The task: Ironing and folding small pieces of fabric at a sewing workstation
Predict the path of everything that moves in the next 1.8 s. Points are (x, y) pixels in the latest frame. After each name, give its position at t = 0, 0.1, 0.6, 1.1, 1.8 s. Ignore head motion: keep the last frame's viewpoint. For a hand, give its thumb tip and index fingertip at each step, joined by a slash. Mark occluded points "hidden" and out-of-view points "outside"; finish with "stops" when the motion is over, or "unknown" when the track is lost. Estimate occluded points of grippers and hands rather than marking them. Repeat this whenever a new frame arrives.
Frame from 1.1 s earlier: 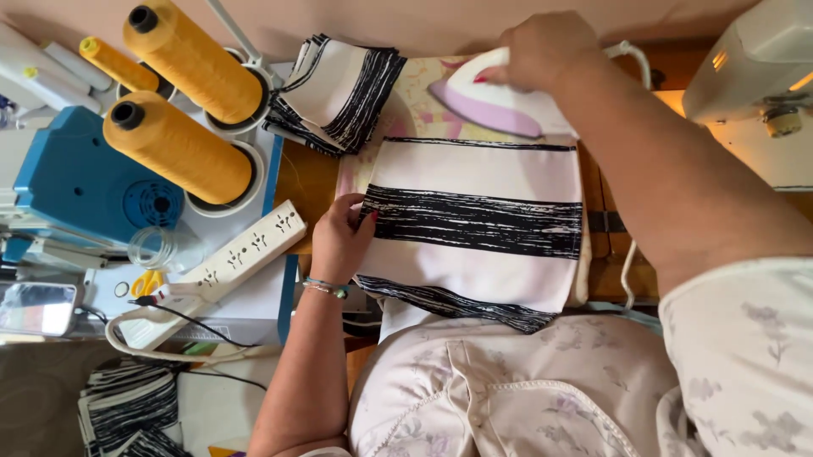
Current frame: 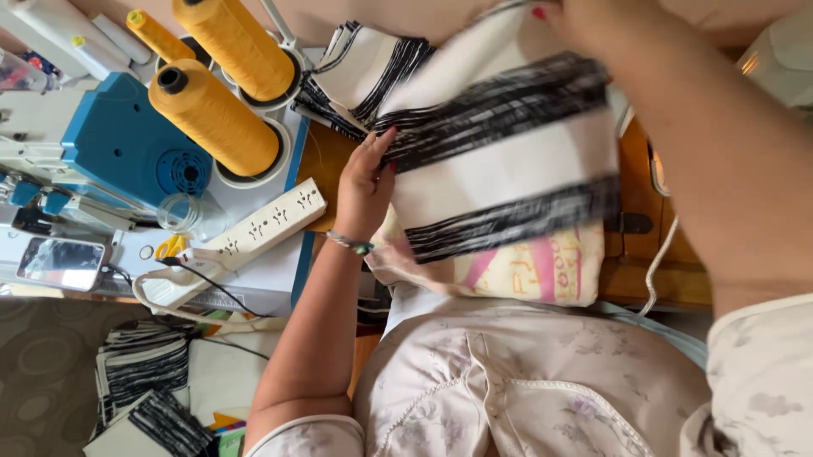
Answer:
white and lilac iron: (604, 102) (611, 103) (589, 79) (538, 184) (538, 184)
black and white striped fabric piece: (498, 142) (479, 129) (461, 153) stops
right hand: (549, 57)/(566, 50) (553, 26)/(581, 3) (586, 55)/(620, 35) (533, 152)/(556, 129) (525, 169)/(543, 157)

